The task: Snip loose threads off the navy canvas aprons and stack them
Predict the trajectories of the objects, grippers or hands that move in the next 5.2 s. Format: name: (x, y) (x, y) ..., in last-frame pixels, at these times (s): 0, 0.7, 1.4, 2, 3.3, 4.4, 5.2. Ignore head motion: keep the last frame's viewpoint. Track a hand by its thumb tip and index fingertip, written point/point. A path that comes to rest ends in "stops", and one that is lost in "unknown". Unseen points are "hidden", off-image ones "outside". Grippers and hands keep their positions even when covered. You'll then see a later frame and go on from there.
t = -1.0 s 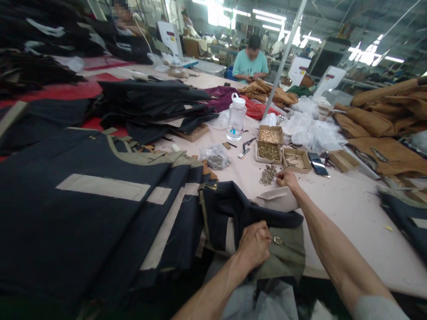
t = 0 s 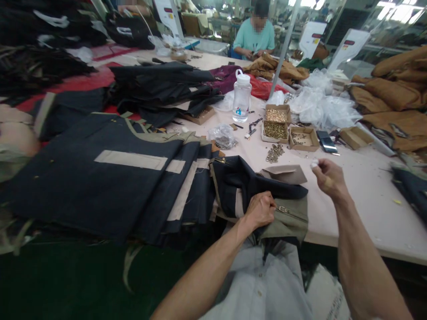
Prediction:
navy and olive canvas apron: (259, 194) (258, 191) (258, 191) (258, 193) (291, 205) (313, 204) (292, 192)
left hand: (274, 208)/(278, 209) (274, 204)/(277, 205) (272, 200)/(274, 200) (271, 200)/(274, 201) (294, 171)/(289, 172) (329, 250)/(333, 239) (313, 207)/(295, 205)
right hand: (309, 168)/(309, 169) (283, 209)/(282, 210) (283, 208)/(282, 207) (280, 207)/(277, 204) unknown

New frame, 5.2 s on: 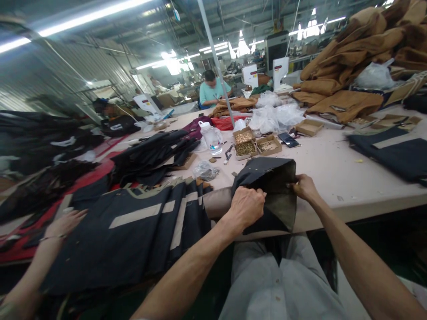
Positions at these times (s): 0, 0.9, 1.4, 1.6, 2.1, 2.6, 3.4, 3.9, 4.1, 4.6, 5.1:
navy and olive canvas apron: (264, 191) (258, 190) (260, 192) (261, 192) (260, 191) (263, 190) (264, 189) (256, 195) (255, 195) (255, 198) (258, 200)
left hand: (267, 195)/(260, 200) (275, 205)/(271, 196) (273, 206)/(274, 203) (272, 203)/(276, 203) (275, 201)/(276, 201) (282, 203)/(279, 205) (283, 204)/(275, 201) (276, 204)/(275, 203) (270, 214)/(278, 205) (268, 218)/(277, 207) (270, 222)/(278, 208)
right hand: (292, 184)/(290, 184) (280, 204)/(278, 194) (287, 207)/(282, 203) (289, 205)/(285, 204) (288, 204)/(285, 203) (289, 204)/(289, 203) (296, 196)/(298, 187) (284, 186)/(283, 182) (286, 181)/(286, 179) (265, 162)/(262, 162) (259, 161)/(258, 163)

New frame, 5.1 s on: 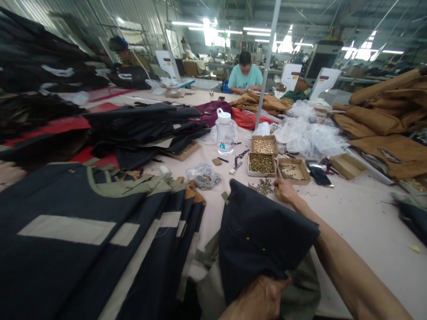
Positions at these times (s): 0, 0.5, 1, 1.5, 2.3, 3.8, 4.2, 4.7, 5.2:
navy and olive canvas apron: (264, 249) (264, 248) (268, 241) (271, 244) (271, 240) (261, 250) (261, 251) (262, 248) (255, 264)
left hand: (275, 302)/(291, 280) (277, 298)/(292, 281) (287, 292)/(297, 280) (292, 286)/(297, 272) (291, 287)/(297, 272) (272, 287)/(272, 290) (270, 289)/(267, 290) (275, 286)/(277, 270) (293, 299)/(292, 285)
right hand: (277, 189)/(274, 190) (277, 192)/(278, 195) (310, 203)/(311, 210) (309, 285)/(305, 277) (306, 280)/(307, 282) (325, 237)/(323, 230) (273, 197)/(273, 199) (297, 200)/(298, 208) (300, 298)/(298, 293)

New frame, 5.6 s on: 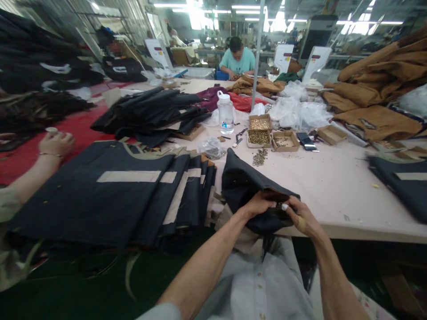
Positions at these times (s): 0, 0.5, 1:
left hand: (277, 207)/(281, 199) (278, 203)/(278, 204) (270, 194)/(270, 195)
right hand: (286, 208)/(285, 212) (282, 204)/(279, 208) (277, 208)/(270, 206)

